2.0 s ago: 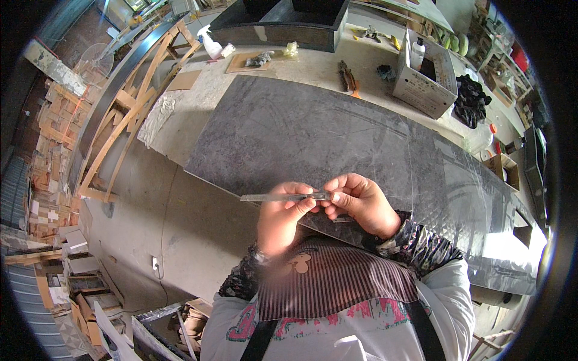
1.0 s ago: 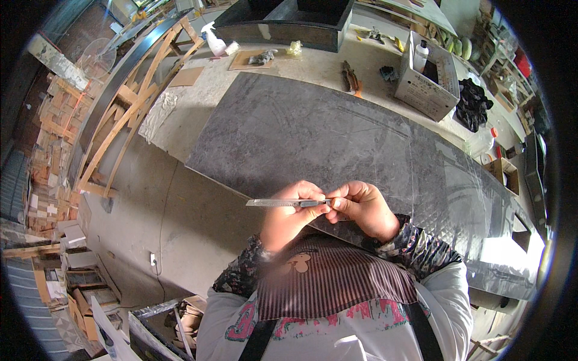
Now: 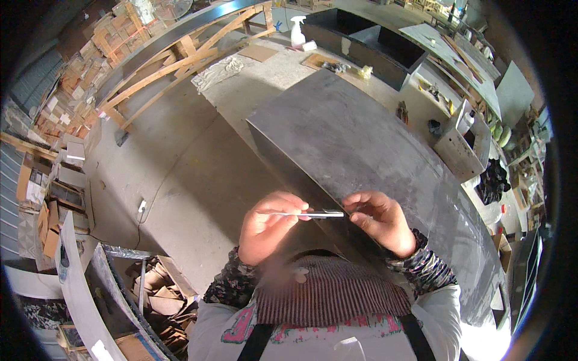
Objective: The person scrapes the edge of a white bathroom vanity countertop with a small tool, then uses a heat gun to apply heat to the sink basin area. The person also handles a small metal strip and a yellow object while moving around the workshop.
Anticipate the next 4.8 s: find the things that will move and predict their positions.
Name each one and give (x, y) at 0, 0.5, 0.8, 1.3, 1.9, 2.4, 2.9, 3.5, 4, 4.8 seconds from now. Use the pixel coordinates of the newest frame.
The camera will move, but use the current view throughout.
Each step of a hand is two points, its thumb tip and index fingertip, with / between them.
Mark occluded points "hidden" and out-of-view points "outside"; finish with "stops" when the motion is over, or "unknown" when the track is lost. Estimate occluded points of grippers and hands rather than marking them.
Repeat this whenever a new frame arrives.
slim metal utility knife: (312, 214) (215, 220) (177, 230) (147, 252) (100, 286) (87, 317) (80, 324) (82, 327) (84, 327) (81, 323)
left hand: (295, 218)/(296, 210) (204, 217)/(212, 210) (160, 241)/(167, 232) (135, 289)/(139, 288) (116, 341)/(120, 344) (114, 343)/(117, 346) (115, 343)/(117, 345) (104, 344)/(110, 346) outside outside
right hand: (352, 219)/(349, 200) (230, 231)/(233, 235) (184, 235)/(189, 242) (149, 251)/(155, 257) (100, 281)/(105, 284) (89, 315)/(93, 317) (84, 326)/(87, 326) (85, 329)/(88, 328) (86, 328)/(89, 327) (84, 324)/(87, 324)

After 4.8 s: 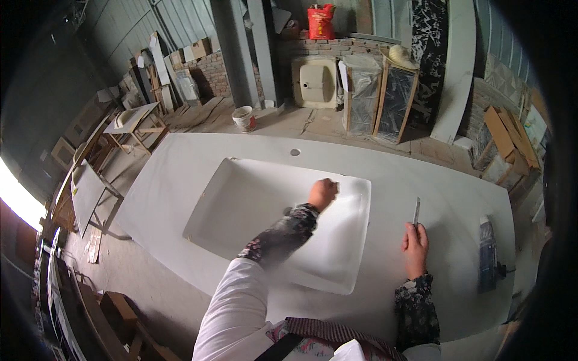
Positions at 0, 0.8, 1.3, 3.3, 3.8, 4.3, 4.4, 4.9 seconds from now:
slim metal utility knife: (416, 216) (424, 220) (424, 218) (412, 212) (410, 209) (448, 259) (487, 255) (488, 258)
dark blue heat gun: (489, 259) (489, 259) (489, 259) (489, 259) (489, 259) (489, 259) (489, 259) (476, 259)
left hand: (330, 181)/(329, 187) (237, 155)/(235, 161) (235, 189)/(237, 189) (158, 242)/(161, 250) (166, 323)/(170, 331) (248, 259)/(252, 274) (288, 266)/(290, 279) (344, 285)/(329, 297)
right hand: (411, 224)/(406, 229) (419, 231)/(414, 233) (420, 228)/(414, 231) (407, 222)/(405, 231) (403, 217)/(401, 225) (443, 266)/(441, 268) (479, 261)/(479, 256) (482, 276)/(490, 264)

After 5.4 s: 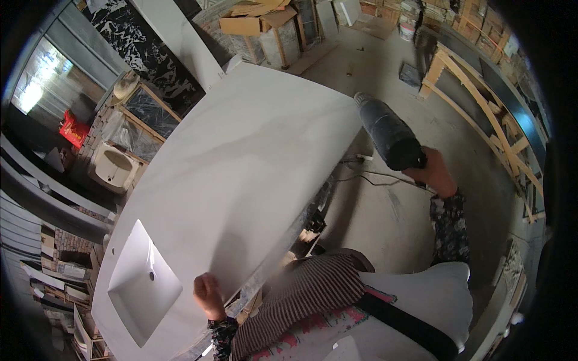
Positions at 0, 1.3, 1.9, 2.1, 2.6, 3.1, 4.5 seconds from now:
slim metal utility knife: hidden (249, 321) (151, 298) (141, 304) (128, 294) (128, 294) (124, 300)
dark blue heat gun: (391, 135) hidden hidden hidden (91, 350) (96, 333) (100, 333)
right hand: (405, 171)/(411, 158) (252, 329)/(254, 319) (158, 300)/(160, 301) (147, 306)/(151, 307) (130, 295)/(136, 297) (130, 296)/(136, 296) (128, 302)/(130, 302)

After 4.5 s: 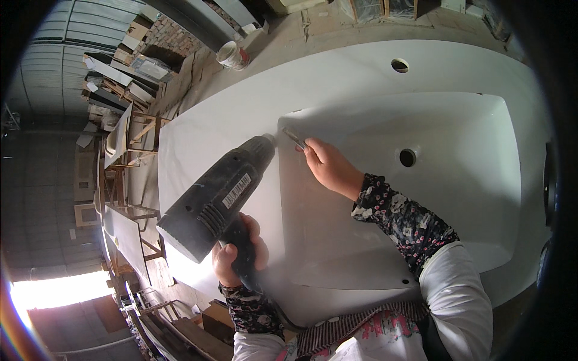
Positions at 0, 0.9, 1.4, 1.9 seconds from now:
slim metal utility knife: (296, 140) (293, 138) (291, 147) (290, 156)
dark blue heat gun: (217, 200) (225, 207) (226, 221) (231, 232)
left hand: (226, 244)/(247, 217) (233, 251)/(252, 223) (236, 265)/(251, 234) (243, 279)/(252, 244)
right hand: (306, 150)/(307, 151) (300, 148)/(309, 151) (299, 159)/(307, 162) (299, 166)/(307, 170)

